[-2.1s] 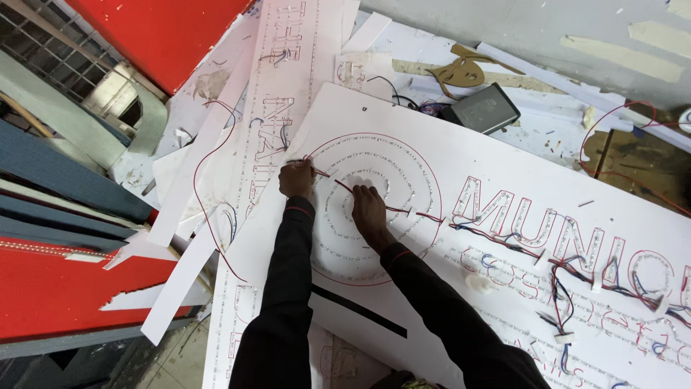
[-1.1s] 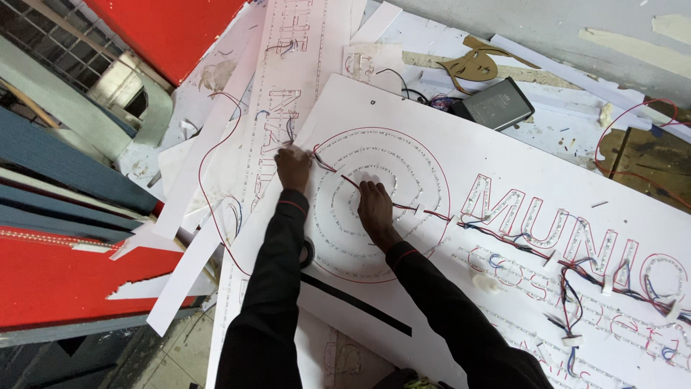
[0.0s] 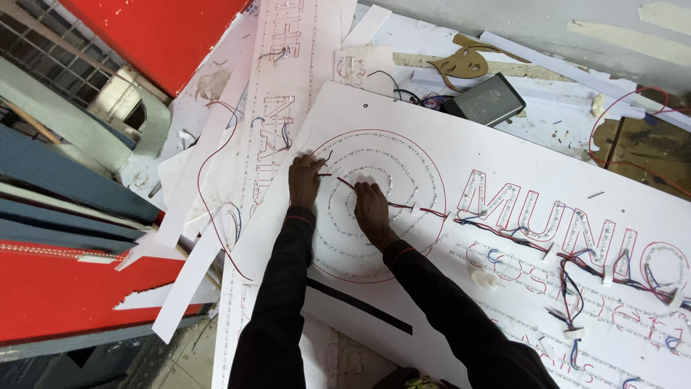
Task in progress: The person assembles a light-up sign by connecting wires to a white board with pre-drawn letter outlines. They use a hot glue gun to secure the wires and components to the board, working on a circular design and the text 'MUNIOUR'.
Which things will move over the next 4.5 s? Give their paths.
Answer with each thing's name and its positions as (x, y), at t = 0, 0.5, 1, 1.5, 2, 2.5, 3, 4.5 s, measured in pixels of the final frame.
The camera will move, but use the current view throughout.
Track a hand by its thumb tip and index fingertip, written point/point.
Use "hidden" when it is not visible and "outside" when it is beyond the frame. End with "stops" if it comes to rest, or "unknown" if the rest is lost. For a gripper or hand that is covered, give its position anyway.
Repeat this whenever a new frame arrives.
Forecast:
left hand: (324, 170)/(332, 157) (306, 158)/(303, 149) (321, 158)/(321, 154) (322, 169)/(327, 162) (327, 160)/(326, 151) (316, 165)/(314, 162) (322, 167)/(315, 167) (316, 163)/(321, 157)
right hand: (356, 193)/(354, 195) (356, 195)/(355, 196) (317, 173)/(317, 161) (321, 163)/(317, 168) (322, 163)/(323, 167) (315, 164)/(316, 166) (314, 161)/(315, 160) (446, 332)/(462, 340)

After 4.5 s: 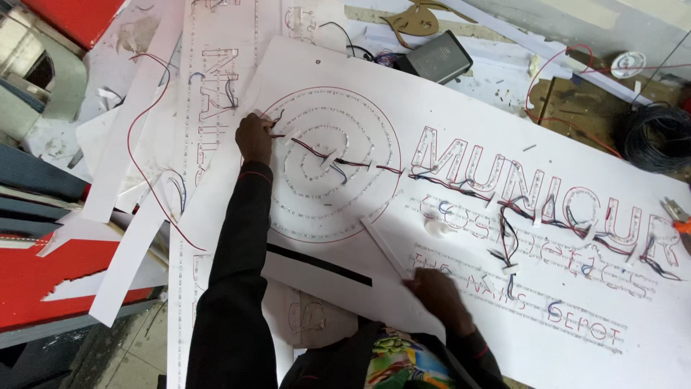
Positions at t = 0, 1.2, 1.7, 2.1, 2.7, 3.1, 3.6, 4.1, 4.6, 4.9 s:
small white glue bottle: (436, 226) (436, 226) (436, 226) (436, 226) (436, 226) (436, 226) (436, 226) (436, 226) (436, 226) (332, 148)
long narrow white plastic strip: (388, 251) (378, 268) (394, 272) (387, 286) (392, 266) (386, 286) stops
small white plastic tab: hidden hidden hidden hidden (356, 231) (343, 200) (274, 108) (278, 110) (256, 115) hidden
left hand: (268, 124)/(273, 118) (359, 255)/(360, 251) (383, 263)/(383, 255) (379, 249)/(378, 246) (358, 235)/(359, 232) (346, 205)/(346, 206) (273, 120)/(286, 108) (281, 123)/(292, 112) (262, 117)/(260, 102) (258, 114)/(262, 106)
right hand: (403, 286)/(416, 292) (392, 286)/(389, 286) (401, 290)/(404, 295) (390, 303)/(392, 307) (402, 276)/(402, 271) (397, 275)/(397, 273) (395, 277)/(400, 279) (393, 274)/(402, 276) (420, 232)/(435, 225) (316, 163)/(333, 153)

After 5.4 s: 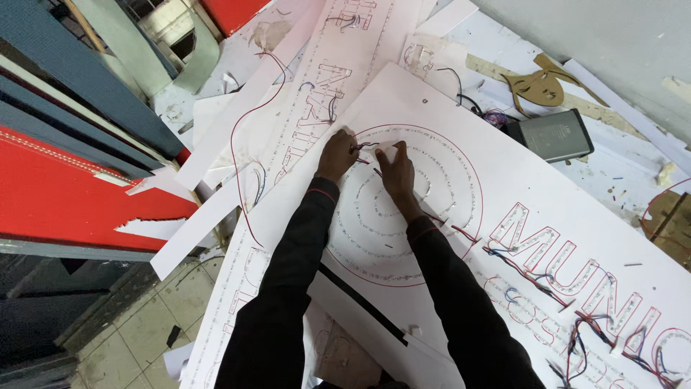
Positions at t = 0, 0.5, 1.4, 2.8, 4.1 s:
small white glue bottle: (387, 155) (387, 146) (392, 147) (478, 340) (456, 327)
left hand: (367, 150)/(364, 143) (367, 146)/(363, 145) (363, 146)/(367, 143) (361, 168)/(366, 152) (352, 164)/(362, 151)
right hand: (372, 145)/(388, 149) (375, 137)/(387, 142) (378, 141)/(389, 144) (468, 339)/(467, 338) (442, 332)/(452, 318)

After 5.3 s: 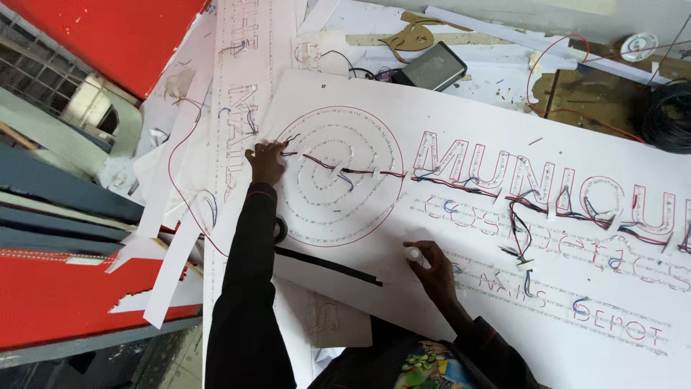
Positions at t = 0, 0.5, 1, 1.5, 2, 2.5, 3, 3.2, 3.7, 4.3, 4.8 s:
small white plastic tab: hidden hidden hidden hidden (477, 290) (491, 291) (619, 242) (608, 251) (523, 294) (541, 276) (579, 306)
left hand: (284, 166)/(291, 140) (285, 160)/(262, 123) (337, 155)/(330, 159) (388, 238)/(395, 239) (416, 272)/(419, 285) (454, 280)/(448, 295) (471, 288)/(464, 303) (476, 289)/(469, 305) (528, 295)/(527, 287) (534, 280)/(538, 274) (587, 314)/(583, 313)
right hand: (407, 263)/(412, 252) (406, 261)/(410, 249) (407, 261)/(408, 247) (433, 267)/(430, 253) (463, 290)/(462, 285) (486, 300)/(484, 295) (610, 258)/(607, 242) (608, 263)/(604, 266) (521, 294)/(509, 303) (561, 309)/(559, 290) (605, 261)/(610, 241)

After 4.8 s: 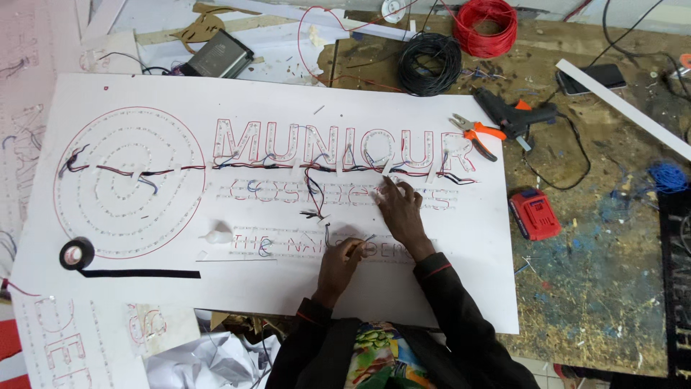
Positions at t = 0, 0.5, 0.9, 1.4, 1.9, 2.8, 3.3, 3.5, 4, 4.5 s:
small white glue bottle: (219, 232) (219, 232) (219, 232) (219, 232) (219, 232) (418, 199) (410, 196) (410, 195) (407, 195) (422, 195)
small white plastic tab: (361, 245) (356, 252) (351, 249) (344, 243) (352, 238) (365, 230) (359, 234) (359, 232) (361, 233) (381, 167)
left hand: (364, 251)/(368, 250) (356, 254)/(359, 254) (352, 249)/(356, 250) (344, 245)/(349, 244) (250, 237)/(194, 245) (367, 237)/(370, 228) (358, 240)/(362, 233) (358, 238)/(363, 232) (361, 238)/(366, 232) (392, 170)/(389, 168)
right hand: (376, 201)/(381, 184) (367, 202)/(378, 195) (379, 217)/(377, 218) (356, 256)/(366, 229) (351, 255)/(354, 233) (423, 210)/(423, 204) (402, 194)/(412, 204) (402, 194)/(413, 203) (400, 195)/(412, 200) (429, 196)/(424, 208)

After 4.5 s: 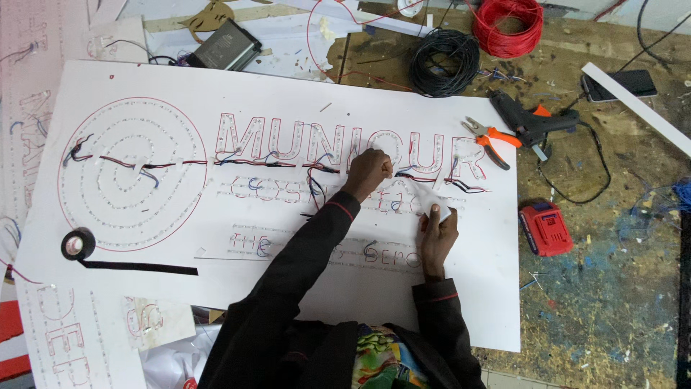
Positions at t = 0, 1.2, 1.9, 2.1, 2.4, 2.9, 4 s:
small white glue bottle: (431, 204) (416, 217) stops
left hand: (401, 176)/(397, 173) (395, 170)/(392, 163) (395, 175)/(392, 169) (396, 177)/(394, 169) (395, 180)/(395, 170) (394, 180)/(400, 172) (400, 170)/(405, 157)
right hand: (438, 205)/(432, 217) (407, 224)/(414, 210) (394, 182)/(402, 175) stops

